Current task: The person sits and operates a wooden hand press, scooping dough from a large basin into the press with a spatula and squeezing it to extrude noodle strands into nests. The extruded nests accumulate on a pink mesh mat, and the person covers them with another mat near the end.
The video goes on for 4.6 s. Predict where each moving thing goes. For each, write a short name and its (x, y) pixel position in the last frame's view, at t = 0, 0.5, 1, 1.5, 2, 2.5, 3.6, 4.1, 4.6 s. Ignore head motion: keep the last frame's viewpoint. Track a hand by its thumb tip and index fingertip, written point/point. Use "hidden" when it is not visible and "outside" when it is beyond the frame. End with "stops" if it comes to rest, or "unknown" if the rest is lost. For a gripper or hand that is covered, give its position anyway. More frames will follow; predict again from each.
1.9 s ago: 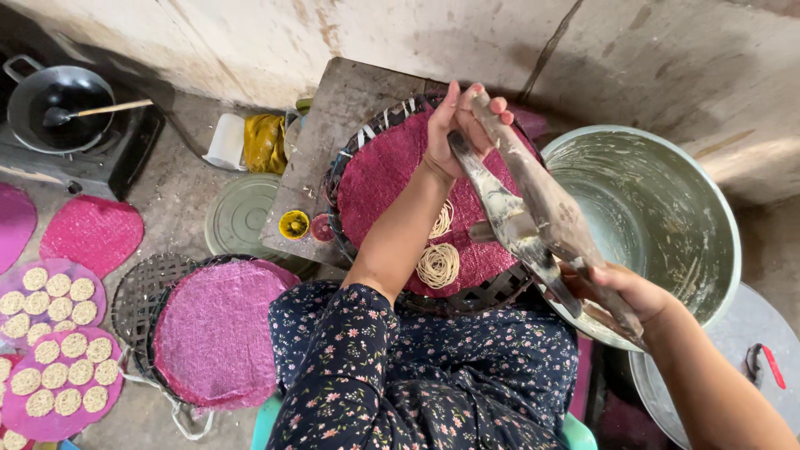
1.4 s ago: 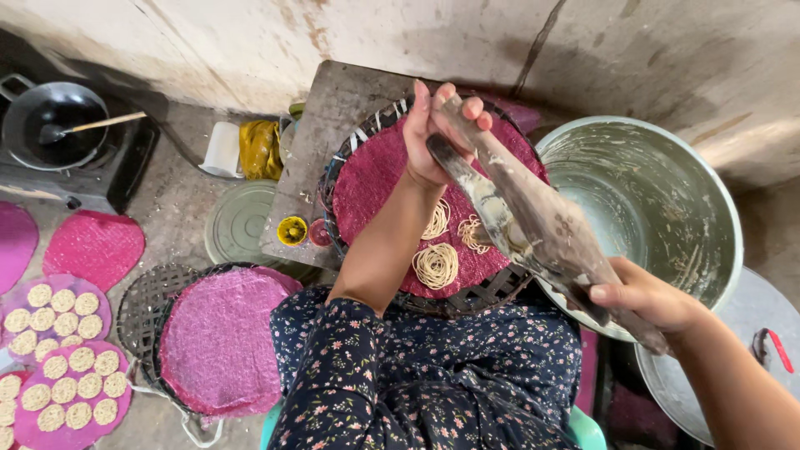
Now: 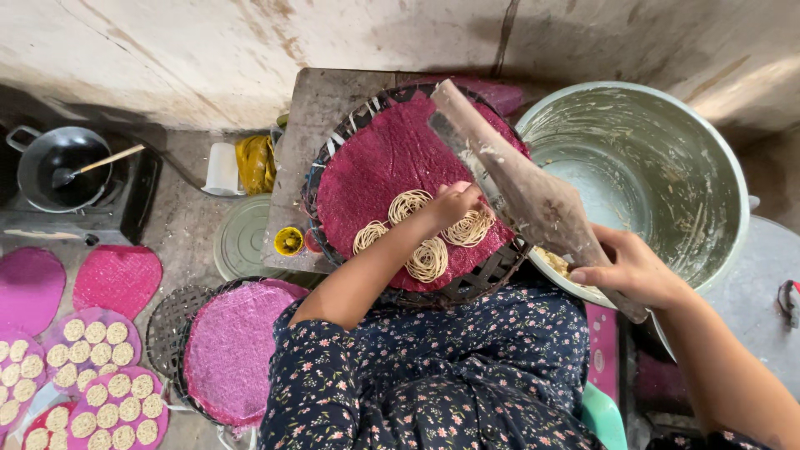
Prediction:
wooden press half with metal barrel: (502, 206) (516, 190) (511, 177) (523, 181) (514, 186) (527, 190) (456, 162) (451, 167) (445, 172)
wooden press half with plunger: (540, 206) (556, 182) (541, 165) (558, 170) (545, 177) (553, 179) (472, 146) (470, 151) (460, 155)
left hand: (481, 185)/(477, 194) (394, 46)/(464, 17) (410, 46)/(457, 23) (404, 40)/(453, 11) (392, 49)/(441, 22) (512, 158)/(523, 164) (342, 58)/(383, 28) (328, 58)/(367, 25) (315, 66)/(356, 32)
right hand: (578, 279)/(566, 236) (600, 247)/(574, 229) (579, 205)/(563, 215) (594, 224)/(590, 202) (583, 232)/(579, 215) (592, 240)/(589, 210) (510, 170)/(506, 186) (510, 183)/(509, 176) (500, 190)/(506, 170)

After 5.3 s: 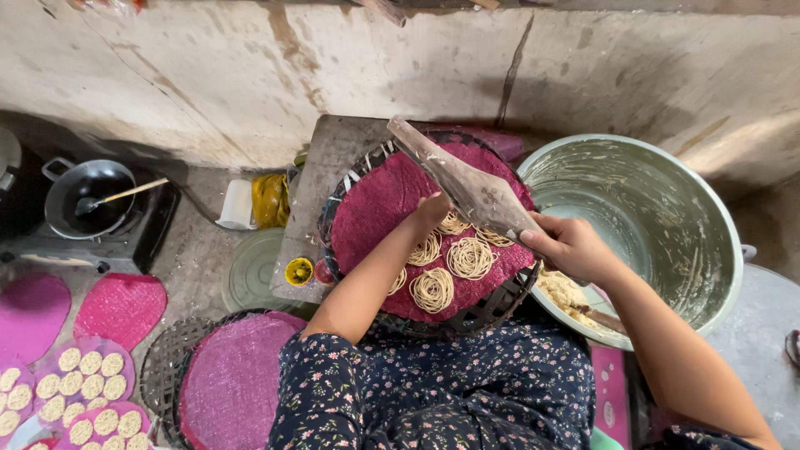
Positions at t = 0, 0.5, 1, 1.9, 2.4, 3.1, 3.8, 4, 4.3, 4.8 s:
wooden press half with metal barrel: (472, 212) (508, 194) (522, 241) (516, 255) (449, 230) (455, 234) (448, 244) (434, 244) (424, 238) (433, 254)
wooden press half with plunger: (485, 198) (526, 184) (550, 235) (769, 326) (609, 268) (578, 267) (570, 282) (557, 288) (496, 319) (490, 336)
wooden spatula: (606, 321) (606, 321) (606, 321) (606, 321) (644, 339) (649, 311) (610, 305) (614, 307) (660, 289) (658, 296)
left hand: (464, 196)/(465, 198) (458, 181)/(453, 162) (516, 253)/(501, 244) (520, 273)/(521, 254) (494, 245)/(492, 221) (497, 244)/(490, 217) (493, 257)/(487, 230) (483, 257)/(478, 231) (464, 269)/(463, 237) (461, 291)/(468, 252)
right hand: (524, 236)/(519, 223) (556, 228)/(543, 217) (546, 207)/(544, 195) outside (605, 308)/(619, 284) (621, 296)/(634, 304) (579, 293)/(586, 296) (579, 294)/(586, 290) (659, 297)/(659, 296) (649, 289)/(655, 296)

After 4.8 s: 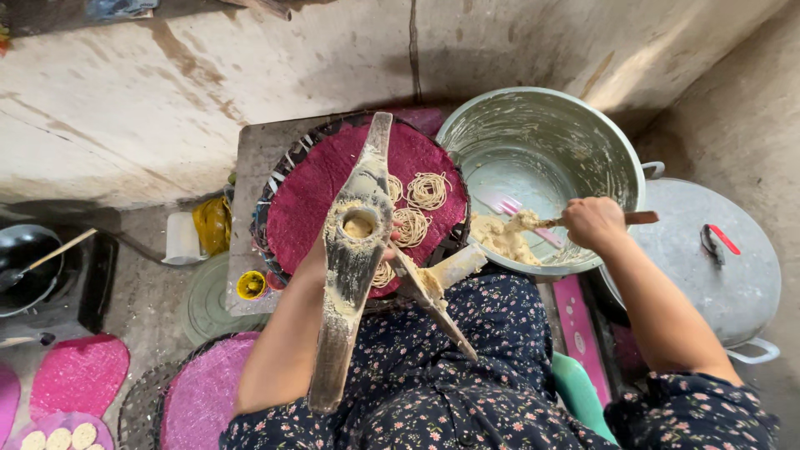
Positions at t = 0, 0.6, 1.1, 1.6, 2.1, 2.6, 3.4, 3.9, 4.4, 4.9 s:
wooden press half with metal barrel: (358, 228) (354, 226) (470, 211) (458, 212) (451, 187) (470, 194) (471, 196) (452, 188) (468, 205) (449, 185)
wooden press half with plunger: (426, 290) (423, 289) (462, 298) (452, 299) (473, 273) (480, 279) (483, 280) (475, 275) (479, 286) (494, 264)
wooden spatula: (578, 221) (576, 242) (622, 187) (622, 139) (673, 157) (617, 165) (596, 156) (629, 155) (565, 169) (545, 193)
left hand: (390, 255)/(391, 218) (385, 254)/(383, 216) (462, 224)/(460, 214) (452, 232)/(454, 214) (457, 199)/(455, 189) (467, 205)/(464, 197) (466, 210)/(464, 200) (448, 206)/(445, 194) (469, 221)/(462, 211) (458, 193)/(457, 179)
right hand: (569, 217)/(575, 222) (548, 247)/(550, 243) (597, 201)/(584, 175) (561, 174)/(548, 147) (591, 158)/(605, 150) (529, 193)/(535, 185) (509, 190)/(549, 183) (577, 172)/(584, 145) (507, 201)/(508, 195) (538, 191)/(542, 186)

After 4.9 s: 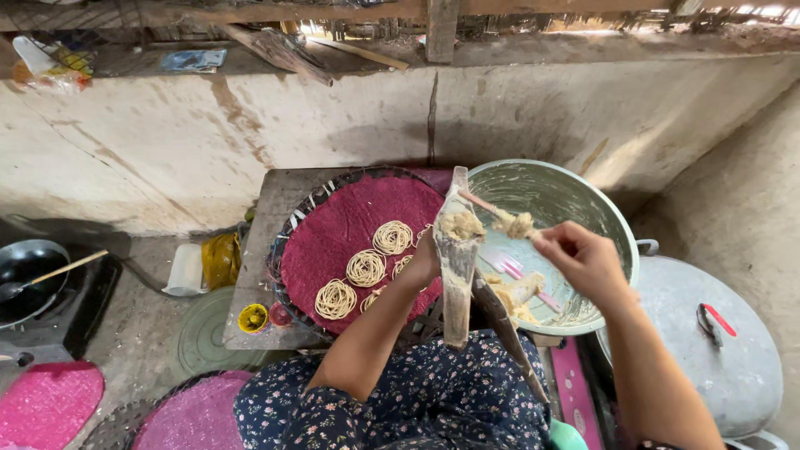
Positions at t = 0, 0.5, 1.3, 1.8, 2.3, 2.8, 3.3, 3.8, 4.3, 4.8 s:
wooden press half with metal barrel: (458, 234) (464, 228) (503, 231) (420, 218) (336, 232) (341, 292) (324, 294) (231, 325) (259, 324) (267, 332)
wooden press half with plunger: (495, 312) (498, 312) (513, 320) (476, 294) (449, 314) (412, 264) (323, 284) (188, 330) (218, 325) (221, 334)
wooden spatula: (545, 241) (572, 262) (578, 256) (590, 288) (556, 303) stops
black woven tray with dark pink mesh mat: (366, 256) (366, 256) (366, 256) (366, 256) (366, 256) (366, 256) (366, 256) (386, 257) (377, 241) (367, 246)
left hand: (465, 242)/(465, 229) (470, 239)/(465, 235) (511, 241)/(514, 227) (450, 231)/(451, 218) (373, 260)/(378, 227) (362, 307)/(357, 258) (341, 308)/(329, 278) (244, 318)/(262, 285) (250, 315)/(284, 290) (259, 309)/(295, 302)
right hand: (539, 243)/(543, 240) (556, 261)/(564, 256) (556, 251)/(567, 244) (565, 281)/(571, 281) (495, 291)/(430, 303) (401, 313)/(422, 217) (340, 348)/(321, 262) (477, 267)/(472, 277) (429, 313)/(425, 319) (364, 359)/(354, 358)

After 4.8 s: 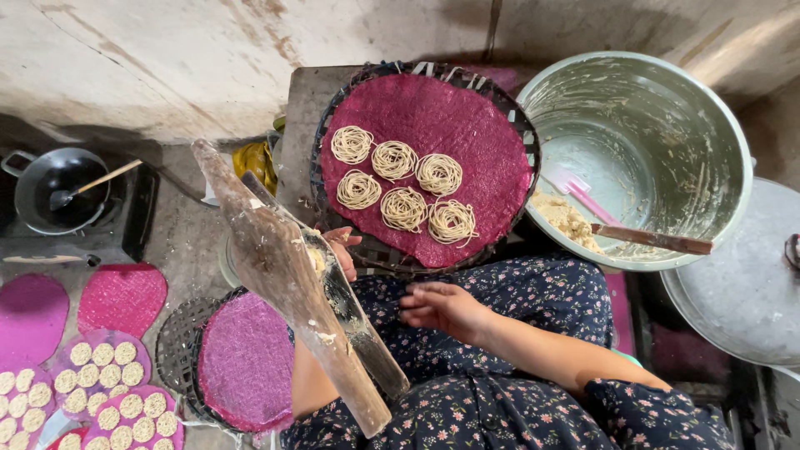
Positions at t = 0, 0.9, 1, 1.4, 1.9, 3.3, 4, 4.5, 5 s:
wooden press half with metal barrel: (321, 262) (308, 282) (308, 281) (321, 295) (334, 322) (450, 256) (471, 225) (462, 231) (451, 237)
wooden press half with plunger: (275, 265) (261, 286) (266, 285) (279, 300) (286, 323) (519, 225) (508, 208) (505, 224) (496, 232)
black woven tray with dark pink mesh mat: (425, 169) (427, 169) (429, 167) (433, 171) (434, 170) (415, 188) stops
left hand: (311, 239)/(347, 231) (315, 270)/(344, 254) (314, 273)/(343, 255) (312, 288)/(337, 266) (311, 307)/(332, 279) (373, 204)/(413, 110) (357, 109)/(389, 122) (337, 113)/(370, 128) (313, 121)/(349, 148)
right hand: (422, 292)/(410, 289) (471, 247)/(463, 236) (481, 247)/(485, 245) (474, 255)/(471, 246) (523, 244)/(519, 223) (584, 308)/(510, 279) (569, 258)/(537, 254) (575, 281)/(550, 268) (567, 295)/(543, 265)

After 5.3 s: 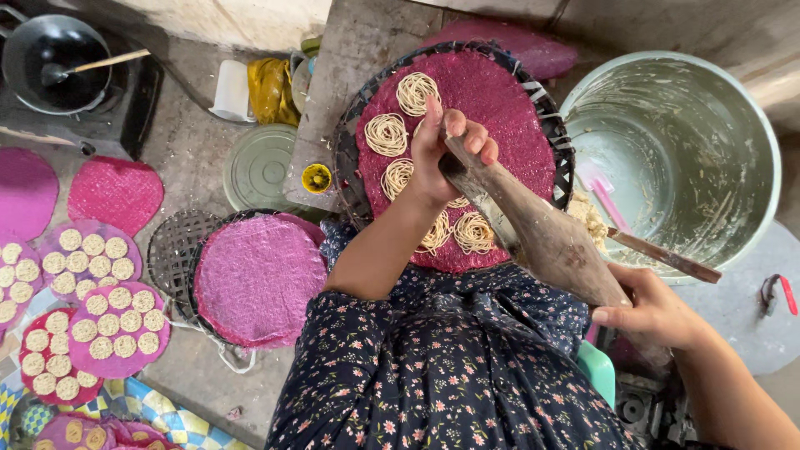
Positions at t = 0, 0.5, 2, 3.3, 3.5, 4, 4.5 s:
wooden press half with metal barrel: (506, 231) (503, 221) (537, 195) (539, 203) (537, 199) (555, 165) (514, 134)
wooden press half with plunger: (552, 244) (545, 232) (569, 187) (577, 205) (570, 200) (593, 167) (534, 120)
left hand: (425, 98)/(454, 135) (507, 202)/(514, 196) (448, 40)/(506, 24) (533, 145)/(528, 149) (526, 162)/(524, 178) (526, 73)/(535, 67) outside
right hand: (597, 317)/(584, 275) (584, 307)/(577, 263) (597, 230)/(577, 230) (609, 266)/(601, 241) (603, 260)/(595, 239) (622, 229)/(604, 212) (566, 149)/(549, 161)

